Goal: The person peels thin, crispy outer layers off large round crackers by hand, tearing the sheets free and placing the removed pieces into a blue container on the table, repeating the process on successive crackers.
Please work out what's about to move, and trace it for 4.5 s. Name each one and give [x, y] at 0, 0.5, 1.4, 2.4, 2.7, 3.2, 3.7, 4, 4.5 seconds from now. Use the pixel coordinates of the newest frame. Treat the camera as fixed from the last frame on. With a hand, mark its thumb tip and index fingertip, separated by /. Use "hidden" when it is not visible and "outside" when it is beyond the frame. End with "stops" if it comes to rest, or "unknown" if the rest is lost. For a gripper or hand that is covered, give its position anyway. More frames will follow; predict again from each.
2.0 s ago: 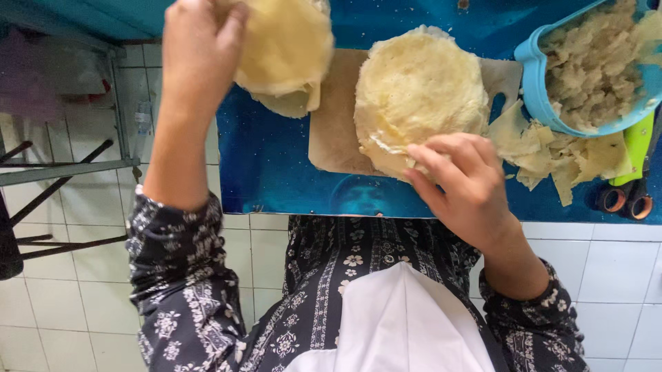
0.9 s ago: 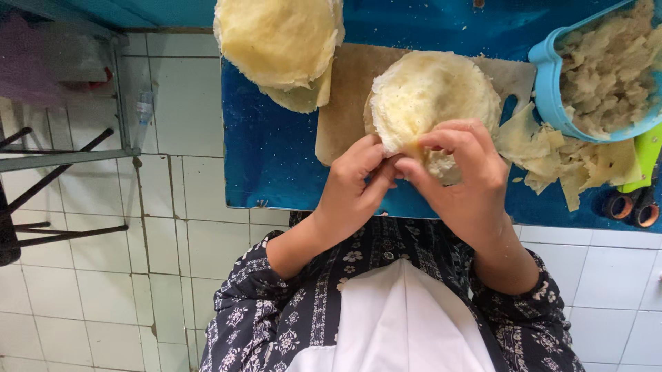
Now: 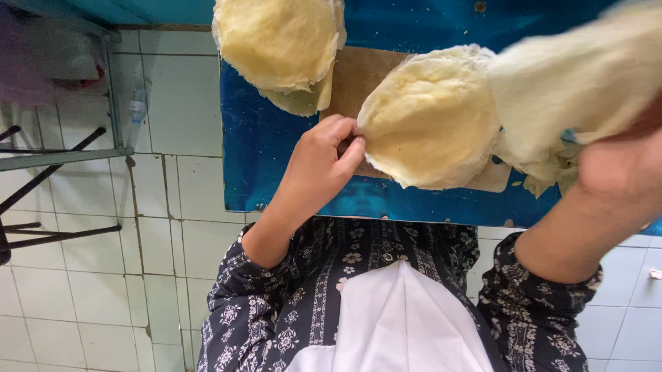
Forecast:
thin round pale yellow sheet: [574, 88] [408, 146] [398, 142] [407, 141] stops
left hand: [362, 139]/[360, 130] [340, 124]/[388, 111] [366, 165]/[370, 139] [421, 337]/[377, 279] [369, 326]/[341, 261] [343, 274]/[320, 230] [294, 304]/[278, 267] [279, 322]/[266, 286] [257, 316]/[242, 299]
right hand: [640, 79]/[623, 73] [390, 196]/[398, 180] [406, 167]/[412, 160] [476, 327]/[491, 346] [435, 331]/[444, 350] [455, 356]/[449, 357] [464, 355]/[461, 351] [479, 358]/[476, 344] [447, 369]/[451, 351]

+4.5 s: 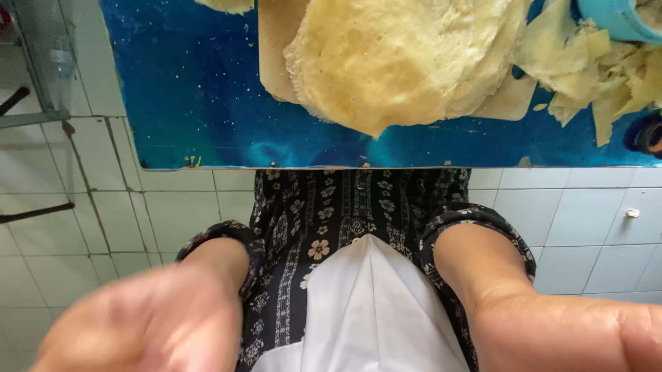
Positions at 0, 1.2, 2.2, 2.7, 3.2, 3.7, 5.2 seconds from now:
thin round pale yellow sheet: [393, 62] [449, 28] [416, 44] [441, 35] [443, 64] [361, 101] [457, 41]
left hand: [170, 330]/[144, 304] [339, 78]/[370, 124] [359, 121]/[364, 110] [371, 106]/[353, 66] [389, 119]/[389, 82] [339, 89]/[355, 89] [387, 87]/[390, 84]
right hand: [472, 366]/[478, 342] [476, 54]/[484, 16] [383, 100]/[395, 81] [373, 139]/[381, 108] [414, 105]/[425, 86] [387, 132]/[384, 92] [473, 99]/[468, 89]

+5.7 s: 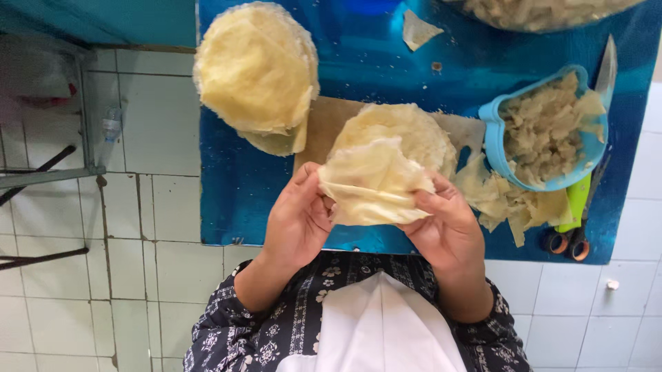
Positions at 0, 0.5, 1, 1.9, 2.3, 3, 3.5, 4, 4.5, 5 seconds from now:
thin round pale yellow sheet: [381, 184] [415, 117] [256, 55] hidden hidden hidden hidden hidden hidden hidden
thin round pale yellow sheet: [352, 188] [234, 167] [138, 166] [260, 84] stops
thin round pale yellow sheet: hidden hidden hidden [389, 150] [380, 148] [370, 162] [524, 120] [373, 167] [381, 162] [389, 162]
thin round pale yellow sheet: hidden hidden hidden hidden hidden hidden [365, 158] [355, 159] [342, 161] [342, 161]
left hand: [311, 173]/[323, 180] [148, 184]/[162, 170] [114, 155]/[94, 161] [244, 101]/[227, 87] [389, 202]/[369, 169] [375, 196]/[360, 173] [341, 175]/[337, 156] [343, 192]/[350, 183] [375, 221]/[367, 195] [369, 205]/[368, 191]
right hand: [422, 192]/[410, 170] [479, 106]/[465, 80] [271, 95]/[254, 73] [380, 194]/[383, 187] [406, 186]/[397, 183] [397, 197]/[393, 190] [585, 156]/[569, 114] [371, 225]/[369, 212] [393, 200]/[393, 193] [385, 211]/[386, 196]

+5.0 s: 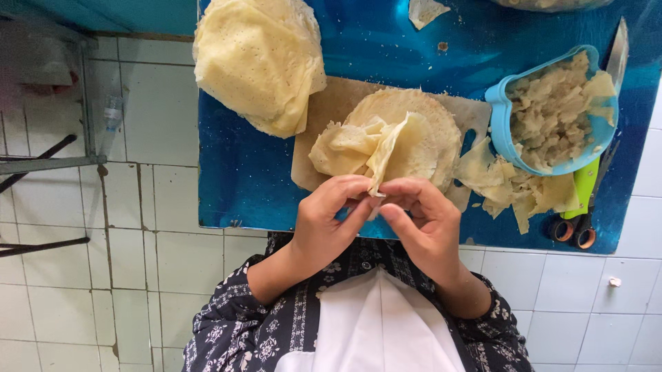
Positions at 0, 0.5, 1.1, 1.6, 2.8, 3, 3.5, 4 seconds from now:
thin round pale yellow sheet: [393, 153] [392, 155] [396, 157] [395, 163] [259, 59] stops
thin round pale yellow sheet: hidden hidden hidden hidden [306, 177] [333, 174] [352, 196] [410, 169]
thin round pale yellow sheet: hidden hidden hidden hidden hidden hidden [328, 189] [309, 175]
left hand: [372, 198]/[370, 183] [369, 199]/[367, 186] [365, 200]/[364, 194] [364, 191]/[366, 164] [307, 194]/[309, 170] [350, 221]/[339, 184] [327, 199]/[323, 194] [259, 181]/[263, 178]
right hand: [388, 204]/[389, 189] [383, 200]/[387, 195] [393, 196]/[396, 180] [392, 193]/[391, 183] [317, 138]/[310, 123] [357, 188]/[361, 179] [396, 196]/[393, 180] [481, 158]/[468, 114]

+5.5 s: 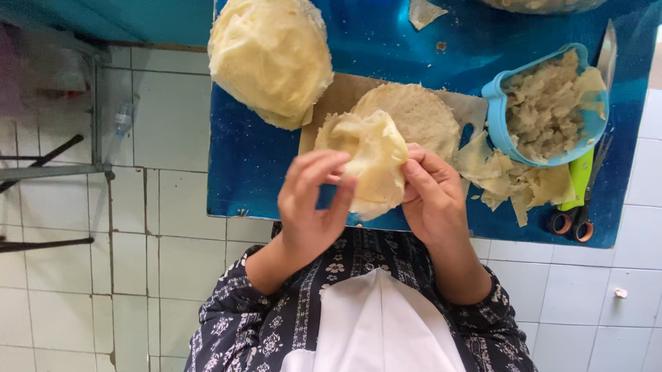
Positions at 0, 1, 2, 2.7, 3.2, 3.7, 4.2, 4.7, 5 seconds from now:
thin round pale yellow sheet: [367, 165] [375, 160] [280, 63] hidden hidden hidden hidden hidden hidden
thin round pale yellow sheet: hidden [318, 169] [217, 121] [266, 54] [266, 54] hidden hidden hidden hidden
thin round pale yellow sheet: hidden hidden hidden [351, 147] [335, 118] [289, 67] [272, 69] stops
thin round pale yellow sheet: hidden hidden hidden [389, 162] [389, 162] [389, 162] [395, 145] [490, 119] [407, 107]
left hand: [357, 173]/[346, 149] [271, 148]/[290, 145] [200, 111]/[201, 90] [335, 143]/[330, 123] [302, 131]/[303, 104] [266, 39]/[249, 22] [346, 160]/[346, 149] [387, 165]/[378, 127] [365, 130]/[378, 83]
right hand: [411, 165]/[397, 157] [440, 155]/[429, 148] [327, 138]/[307, 113] [372, 158]/[374, 137] [349, 83]/[343, 83] [346, 68]/[349, 41] [420, 156]/[421, 153] [550, 110]/[548, 112] [485, 108]/[482, 107]

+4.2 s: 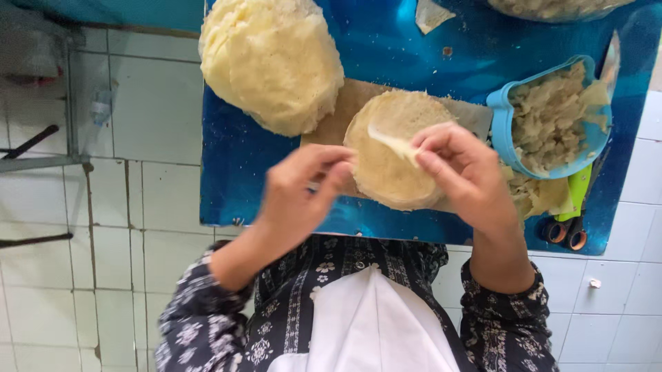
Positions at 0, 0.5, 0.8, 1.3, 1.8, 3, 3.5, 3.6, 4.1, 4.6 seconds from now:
thin round pale yellow sheet: [398, 147] [496, 123] [417, 111] [286, 58] [272, 67] stops
thin round pale yellow sheet: hidden [396, 175] [396, 175] [396, 175] [400, 160] [396, 212] [388, 207] [392, 209] [390, 208] [390, 228]
left hand: [348, 162]/[348, 150] [389, 166]/[380, 126] [370, 132]/[382, 81] [272, 68]/[249, 35] [358, 165]/[352, 153] [335, 216]/[376, 164] [358, 221]/[362, 182] [361, 222]/[359, 193] [360, 225]/[357, 215] [348, 221]/[359, 198]
right hand: [421, 157]/[423, 154] [557, 116]/[554, 117] [500, 116]/[496, 115] [350, 109]/[358, 97] [412, 153]/[411, 151] [363, 238]/[376, 214] [379, 229]/[375, 218] [380, 232]/[377, 223] [383, 221]/[377, 219] [396, 218]/[403, 210]

